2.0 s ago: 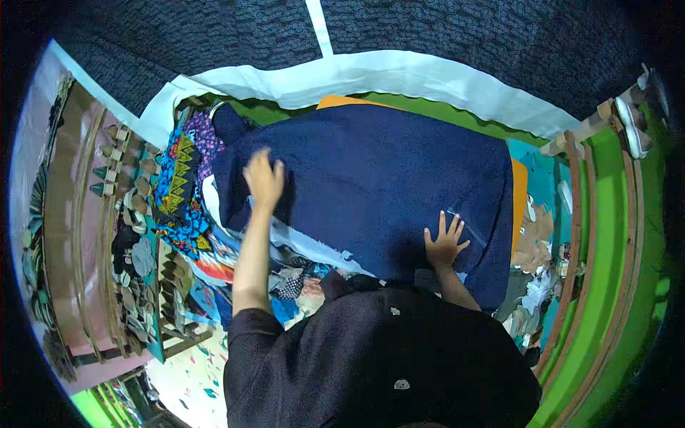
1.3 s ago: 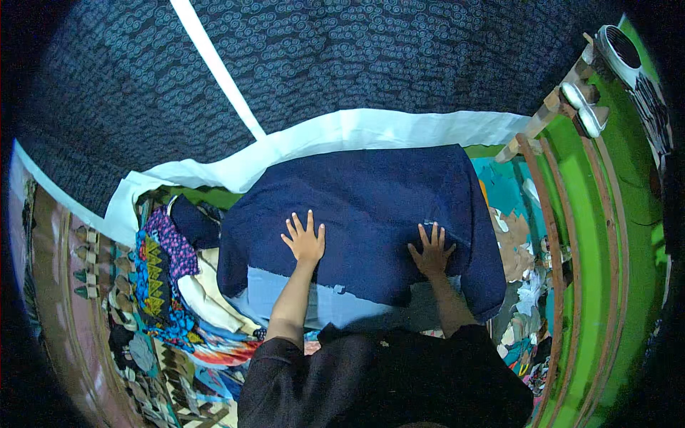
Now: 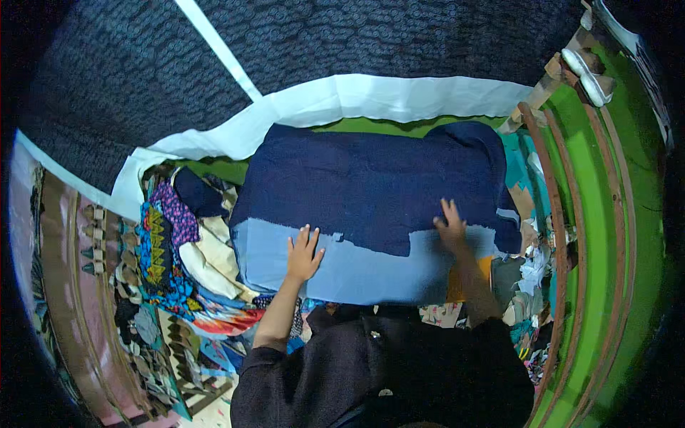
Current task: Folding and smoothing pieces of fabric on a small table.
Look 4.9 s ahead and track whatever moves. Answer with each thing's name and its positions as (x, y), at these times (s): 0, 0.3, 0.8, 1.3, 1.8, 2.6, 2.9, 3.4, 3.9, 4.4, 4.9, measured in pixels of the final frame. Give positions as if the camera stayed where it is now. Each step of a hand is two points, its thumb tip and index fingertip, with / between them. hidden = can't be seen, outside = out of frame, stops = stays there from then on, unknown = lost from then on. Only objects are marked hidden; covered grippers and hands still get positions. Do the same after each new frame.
navy denim fabric with light blue reverse: (369, 214) (360, 218) (361, 221) (362, 243) (363, 278) (361, 281) (364, 291) (367, 296) (368, 308) (368, 305) (362, 228)
left hand: (321, 249)/(314, 229) (279, 276)/(265, 263) (295, 293)/(278, 282) (378, 334)/(375, 318) (391, 346)/(398, 338) (291, 305)/(287, 299) (303, 338)/(281, 323) (246, 337)/(241, 327) (219, 352)/(217, 344) (200, 316)/(192, 310) (226, 201)/(218, 194)
right hand: (438, 220)/(447, 200) (422, 290)/(432, 269) (433, 301)/(445, 293) (417, 320)/(424, 312) (416, 349)/(439, 329) (497, 339)/(493, 335) (519, 333)/(518, 327) (506, 341)/(504, 337) (499, 350)/(494, 346) (529, 307)/(528, 300) (514, 219)/(506, 213)

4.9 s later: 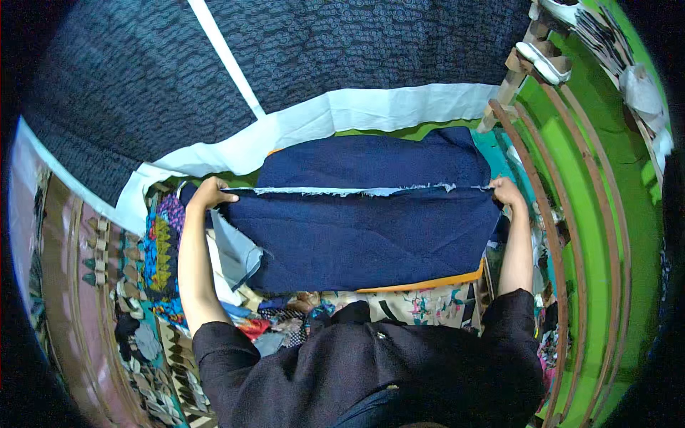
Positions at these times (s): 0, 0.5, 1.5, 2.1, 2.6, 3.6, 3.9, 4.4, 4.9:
navy denim fabric with light blue reverse: (359, 214) (354, 208) (351, 218) (369, 217) (364, 216) (346, 222) (344, 223) (359, 215) (357, 205)
left hand: (234, 201)/(226, 195) (257, 244)/(232, 221) (237, 263)/(239, 275) (216, 273)/(221, 271) (215, 285)/(223, 289) (213, 272)/(214, 271) (222, 283)/(215, 292) (277, 201)/(270, 188) (264, 175)/(259, 176)
right hand: (495, 196)/(488, 192) (456, 230)/(476, 221) (466, 238)/(486, 240) (472, 256)/(478, 260) (474, 262)/(480, 262) (484, 259)/(486, 259) (481, 255)/(483, 257) (444, 206)/(442, 190) (445, 161)/(448, 163)

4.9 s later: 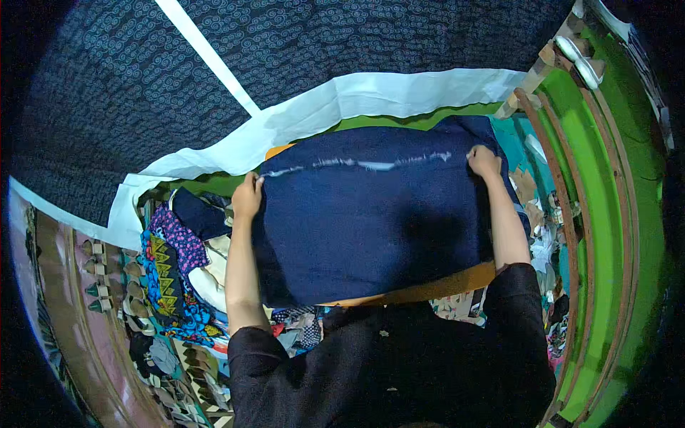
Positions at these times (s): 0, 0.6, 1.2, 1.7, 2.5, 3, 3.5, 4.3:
navy denim fabric with light blue reverse: (375, 212) (384, 214) (390, 218) (395, 212) (425, 201) (442, 206) (405, 211) (406, 221)
left hand: (265, 182)/(258, 182) (352, 296)/(349, 269) (338, 306)/(347, 291) (350, 290)/(351, 273) (483, 148)/(482, 141) (491, 152)/(491, 150) (410, 166)/(417, 167) (412, 125)/(406, 113)
right hand: (469, 157)/(471, 158) (481, 246)/(491, 239) (477, 271)/(483, 270) (491, 249)/(502, 247) (473, 235)/(486, 219) (479, 244)/(486, 222) (484, 236)/(499, 210) (533, 230)/(537, 225)

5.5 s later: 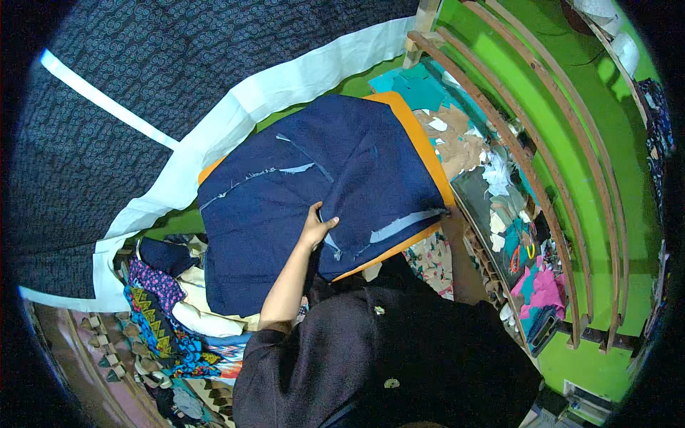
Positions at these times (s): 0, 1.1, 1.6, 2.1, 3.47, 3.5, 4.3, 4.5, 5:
navy denim fabric with light blue reverse: (321, 201) (323, 187) (314, 197) (316, 201) (312, 196) stops
left hand: (335, 219)/(319, 204) (281, 130)/(271, 134) (324, 219)/(305, 219) (332, 231)/(321, 235) (352, 147)/(336, 149) (351, 149)/(335, 151) (347, 163)/(329, 167) (352, 162)/(329, 157) (375, 158)/(353, 141)
right hand: (441, 218)/(447, 206) (402, 213)/(413, 194) (429, 209)/(447, 198) (437, 207)/(444, 204) (385, 173)/(373, 161) (383, 171)/(373, 159) (356, 126)/(344, 124) (354, 81)/(349, 74) (360, 117)/(367, 98)

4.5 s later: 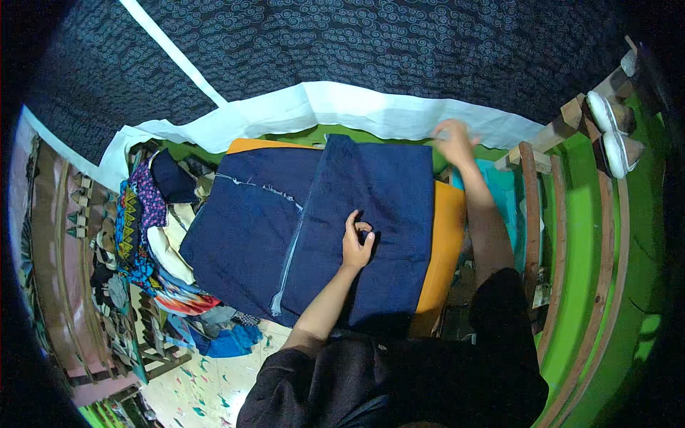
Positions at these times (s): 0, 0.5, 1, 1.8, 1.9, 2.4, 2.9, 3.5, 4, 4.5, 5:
navy denim fabric with light blue reverse: (317, 233) (318, 232) (319, 231) (319, 237) (315, 240) (315, 246) (309, 242) (306, 246) (310, 233) (312, 233) (302, 240)
left hand: (372, 233)/(356, 213) (396, 244)/(389, 214) (396, 247)/(391, 218) (323, 269)/(317, 249) (301, 269)/(291, 250) (298, 306)/(296, 285) (274, 176)/(275, 168) (270, 214)/(274, 203) (244, 172)/(246, 167) (237, 174)/(244, 162) (235, 191)/(236, 186)
right hand: (436, 152)/(437, 141) (416, 191)/(437, 174) (439, 164)/(444, 164) (412, 279)/(432, 271) (410, 289)/(425, 284) (441, 307)/(451, 304) (381, 262)/(399, 248) (368, 261)/(383, 248) (367, 264)/(380, 249) (360, 251)/(373, 236) (307, 190)/(305, 181)

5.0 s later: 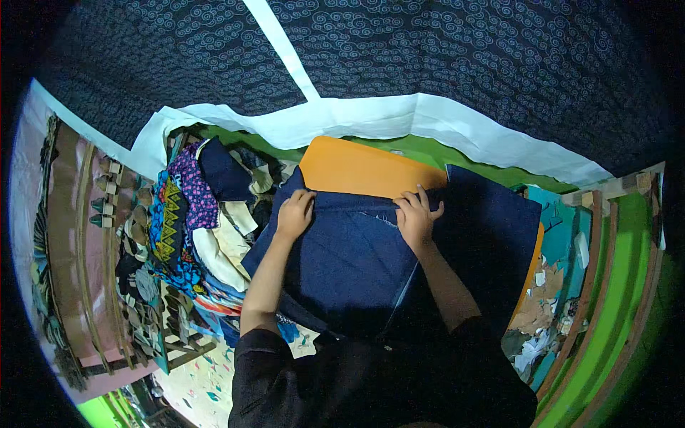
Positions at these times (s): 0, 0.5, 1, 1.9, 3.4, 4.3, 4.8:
navy denim fabric with light blue reverse: (391, 265) (388, 271) (380, 278) (395, 255) (402, 265) (406, 268) (404, 274)
left hand: (312, 203)/(314, 198) (291, 194)/(295, 183) (278, 187)/(285, 177) (286, 166)/(289, 163) (371, 293)/(370, 292) (392, 314)/(386, 307) (382, 316)/(376, 302)
right hand: (400, 212)/(398, 201) (401, 238)/(395, 232) (407, 259)/(400, 256) (470, 196)/(474, 194) (484, 303)/(500, 296) (480, 343)/(486, 345) (479, 339)/(481, 338)

